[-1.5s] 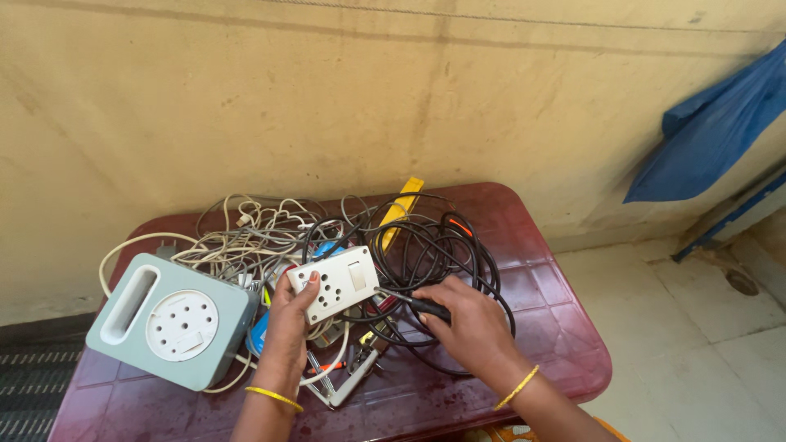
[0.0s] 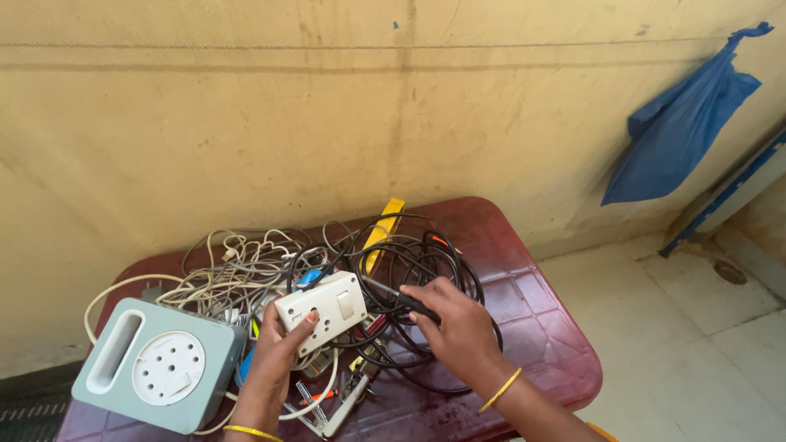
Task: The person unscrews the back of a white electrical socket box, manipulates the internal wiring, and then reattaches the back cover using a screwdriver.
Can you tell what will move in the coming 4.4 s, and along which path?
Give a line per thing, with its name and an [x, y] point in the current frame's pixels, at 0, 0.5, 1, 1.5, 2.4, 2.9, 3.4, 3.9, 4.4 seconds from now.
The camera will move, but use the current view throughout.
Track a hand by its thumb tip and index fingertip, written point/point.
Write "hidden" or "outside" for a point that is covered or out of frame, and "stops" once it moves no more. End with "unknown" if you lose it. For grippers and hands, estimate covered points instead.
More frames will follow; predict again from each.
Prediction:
black-handled screwdriver: [405, 300] [391, 302] [389, 304] [401, 304] [348, 338] [343, 345] stops
left hand: [313, 316]/[301, 297] [321, 321]/[304, 299] [332, 333]/[301, 302] [337, 336]/[307, 299] stops
right hand: [412, 316]/[404, 287] [409, 322]/[396, 295] [408, 324]/[396, 299] [414, 304]/[407, 299] [372, 364]/[360, 348] [365, 373]/[352, 355] stops

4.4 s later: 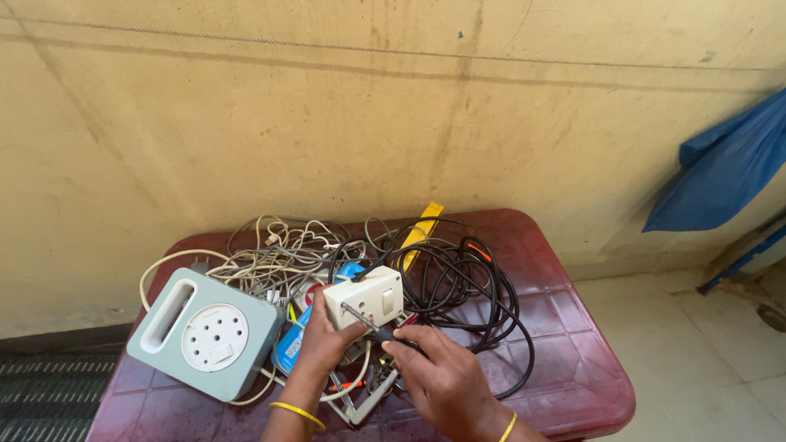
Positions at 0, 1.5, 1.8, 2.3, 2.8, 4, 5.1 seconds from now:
black-handled screwdriver: [381, 334] [441, 296] [439, 297] [422, 309] [420, 329] [378, 370] [434, 327]
left hand: [370, 324]/[345, 289] [368, 324]/[344, 291] [369, 323]/[344, 293] [367, 326]/[341, 291] [354, 301]/[346, 289] [355, 305]/[342, 290] [349, 297]/[344, 289]
right hand: [403, 366]/[390, 344] [455, 313]/[445, 289] [453, 314]/[444, 292] [428, 323]/[429, 300] [426, 342]/[417, 315] [385, 382]/[381, 357] [442, 340]/[437, 319]

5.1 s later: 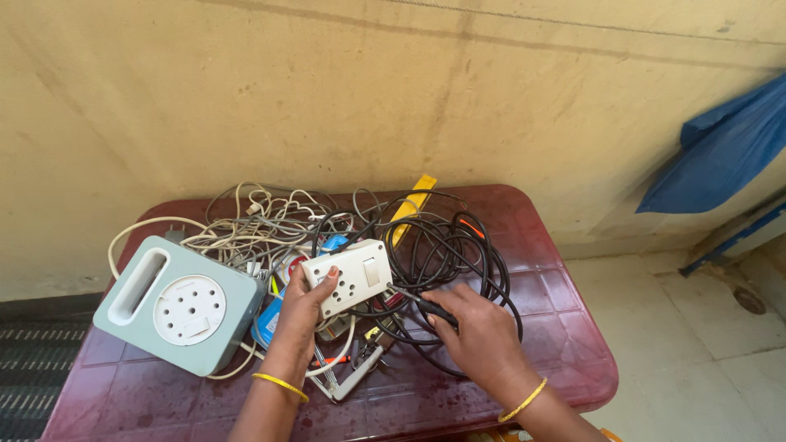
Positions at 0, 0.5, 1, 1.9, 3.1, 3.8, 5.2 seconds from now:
white electrical socket box: [349, 277] [344, 275] [312, 303] [397, 316] [294, 283] [277, 271] [288, 262]
black-handled screwdriver: [425, 304] [414, 306] [429, 316] [439, 324] [403, 276] [443, 130] [388, 307]
coiled black cable: [448, 263] [448, 263] [448, 263] [448, 263] [455, 299] [434, 240] [457, 250]
left hand: [335, 271]/[331, 262] [340, 278]/[325, 264] [284, 300]/[291, 292] [370, 353]/[370, 333] [266, 283]/[284, 264] [235, 285]/[262, 245] [280, 275]/[272, 247]
right hand: [433, 318]/[428, 297] [419, 312]/[418, 296] [433, 329]/[430, 308] [428, 317]/[424, 316] [394, 300]/[405, 285] [439, 148]/[454, 142] [392, 325]/[393, 294]

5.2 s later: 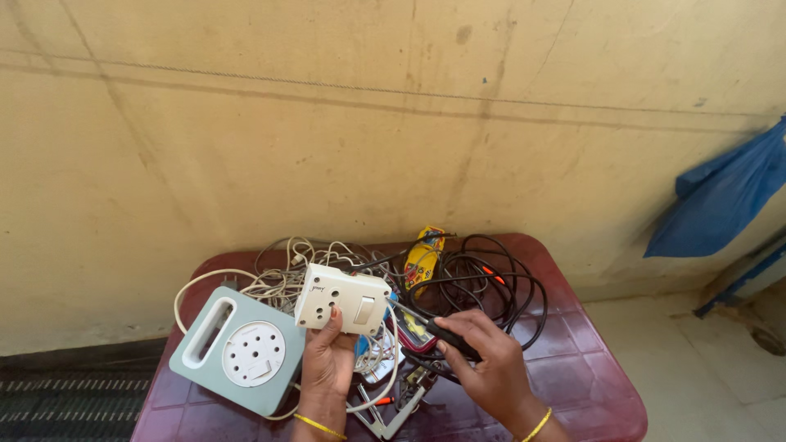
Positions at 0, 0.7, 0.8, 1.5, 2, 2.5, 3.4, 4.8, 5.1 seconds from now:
white electrical socket box: [343, 301] [345, 303] [345, 304] [339, 305] [335, 305] [337, 306] [359, 309] [374, 313] [337, 304]
black-handled screwdriver: [437, 330] [438, 327] [438, 327] [447, 323] [443, 319] [438, 320] [439, 318] [436, 330] [465, 313]
left hand: [338, 311]/[328, 289] [343, 315]/[330, 290] [346, 316]/[331, 289] [344, 319]/[327, 296] [336, 316]/[322, 296] [343, 318]/[322, 296] [363, 319]/[349, 294] [389, 328]/[363, 300] [331, 309]/[326, 294]
right hand: [441, 345]/[441, 319] [444, 341]/[442, 319] [445, 341]/[443, 319] [462, 342]/[458, 323] [457, 337]/[457, 317] [454, 339]/[451, 321] [457, 338]/[456, 314] [458, 325]/[438, 332] [475, 322]/[470, 307]

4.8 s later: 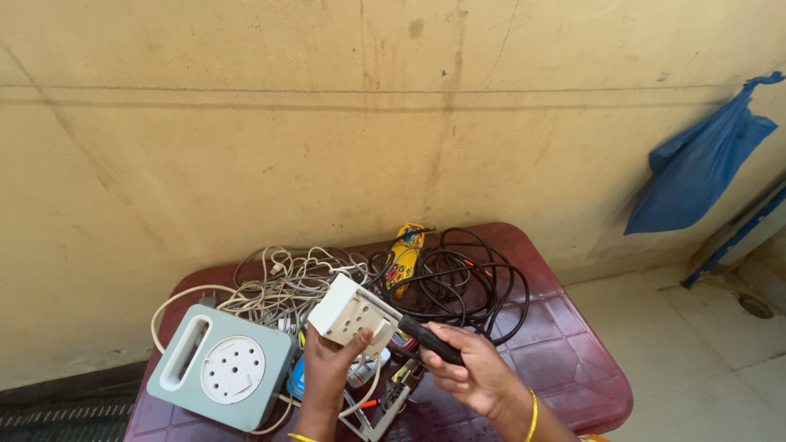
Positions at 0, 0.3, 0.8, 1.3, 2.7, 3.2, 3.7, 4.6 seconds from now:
white electrical socket box: [354, 318] [316, 311] [315, 317] [316, 317] [317, 309] [316, 313] [322, 313] [321, 317]
black-handled screwdriver: [416, 331] [446, 312] [414, 334] [409, 335] [420, 333] [419, 329] stops
left hand: [368, 333]/[342, 305] [309, 318]/[304, 301] [309, 320]/[300, 302] [311, 322]/[299, 303] [328, 326]/[300, 297] [316, 321]/[299, 302] [335, 328]/[307, 302] [333, 330]/[304, 304]
right hand: [439, 325]/[419, 333] [456, 320]/[451, 305] [433, 351]/[424, 328] [429, 355]/[419, 332] [428, 351]/[434, 333] [433, 351]/[426, 324] [434, 342]/[434, 323] [447, 343]/[430, 322]

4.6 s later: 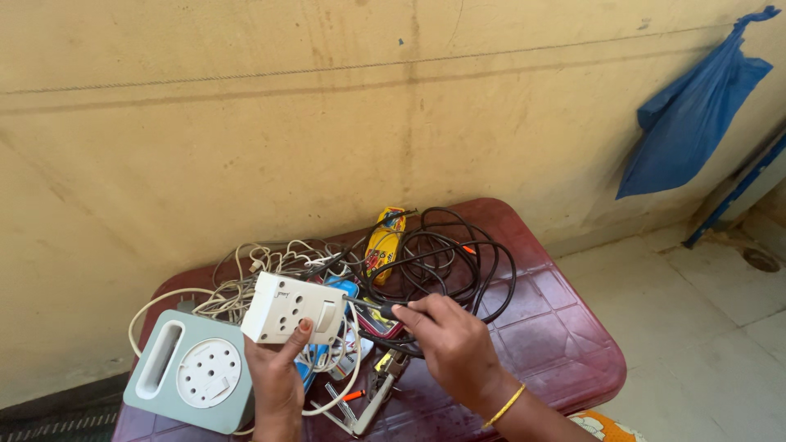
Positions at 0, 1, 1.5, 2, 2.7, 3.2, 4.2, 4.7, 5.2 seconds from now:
white electrical socket box: [295, 311] [319, 312] [331, 315] [332, 313] [331, 311] [314, 305] [288, 312] stops
black-handled screwdriver: [392, 312] [400, 318] [396, 322] [394, 323] [402, 324] [397, 334] [386, 325] stops
left hand: [306, 323]/[277, 299] [332, 326]/[315, 296] [345, 332]/[323, 302] [345, 331]/[324, 301] [348, 333]/[316, 295] [335, 327]/[306, 295] [287, 318]/[269, 294] [287, 322]/[265, 296] [282, 325]/[264, 299]
right hand: [418, 329]/[399, 308] [406, 342]/[400, 312] [404, 344]/[396, 312] [402, 344]/[395, 311] [413, 341]/[405, 312] [409, 328]/[396, 343] [401, 339]/[388, 319] [401, 340]/[386, 320] [396, 346]/[385, 322]

